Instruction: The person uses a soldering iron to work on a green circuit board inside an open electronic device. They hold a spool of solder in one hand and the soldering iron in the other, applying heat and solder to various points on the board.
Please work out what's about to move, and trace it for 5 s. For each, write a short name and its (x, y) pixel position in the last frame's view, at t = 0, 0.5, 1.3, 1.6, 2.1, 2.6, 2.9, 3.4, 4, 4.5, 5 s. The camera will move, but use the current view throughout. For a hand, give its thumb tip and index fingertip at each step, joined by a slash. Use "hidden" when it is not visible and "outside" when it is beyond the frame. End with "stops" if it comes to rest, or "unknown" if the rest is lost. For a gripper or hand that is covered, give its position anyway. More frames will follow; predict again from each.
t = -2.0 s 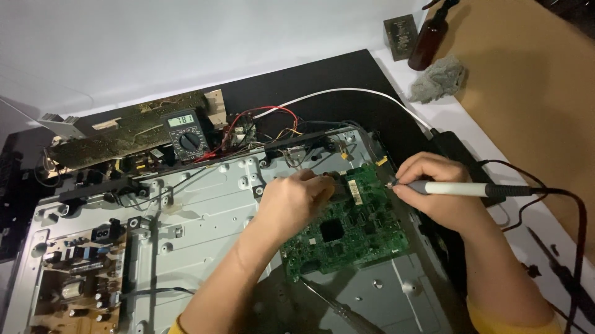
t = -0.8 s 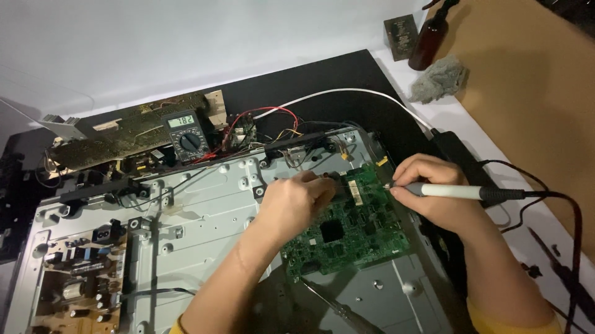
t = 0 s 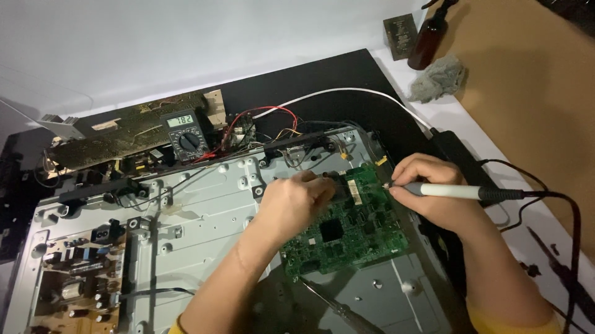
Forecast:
white and grey soldering iron: (453, 191) (464, 187) (458, 187) stops
right hand: (390, 186)/(396, 186) (400, 187)/(410, 188) (396, 190)/(406, 191) stops

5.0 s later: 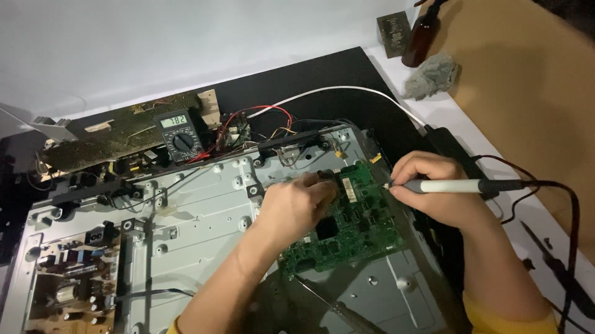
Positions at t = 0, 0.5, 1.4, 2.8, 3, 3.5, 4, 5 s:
left hand: (325, 199)/(333, 190) (326, 202)/(332, 192) (326, 200)/(332, 192) (326, 192)/(329, 192) (327, 194)/(330, 191) (325, 194)/(325, 197) (311, 197)/(332, 189) (322, 192)/(328, 192)

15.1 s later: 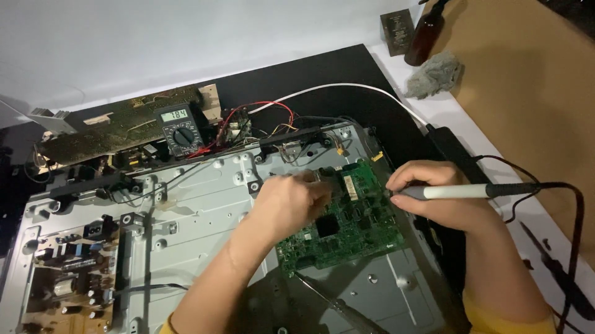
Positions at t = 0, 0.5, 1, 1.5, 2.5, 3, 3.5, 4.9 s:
white and grey soldering iron: (456, 192) (454, 193) (472, 187) (461, 189) (454, 194) (454, 194) (449, 193) (450, 186)
left hand: (322, 193)/(322, 194) (325, 192)/(326, 193) (326, 192)/(335, 190) (332, 199)/(334, 195) (331, 199)/(330, 204) (332, 201)/(340, 199) stops
right hand: (393, 200)/(394, 194) (390, 200)/(393, 195) (403, 196)/(406, 189) (399, 198)/(399, 192) (395, 200)/(396, 196) (399, 196)/(395, 196) (393, 196)/(389, 198) (396, 190)/(391, 191)

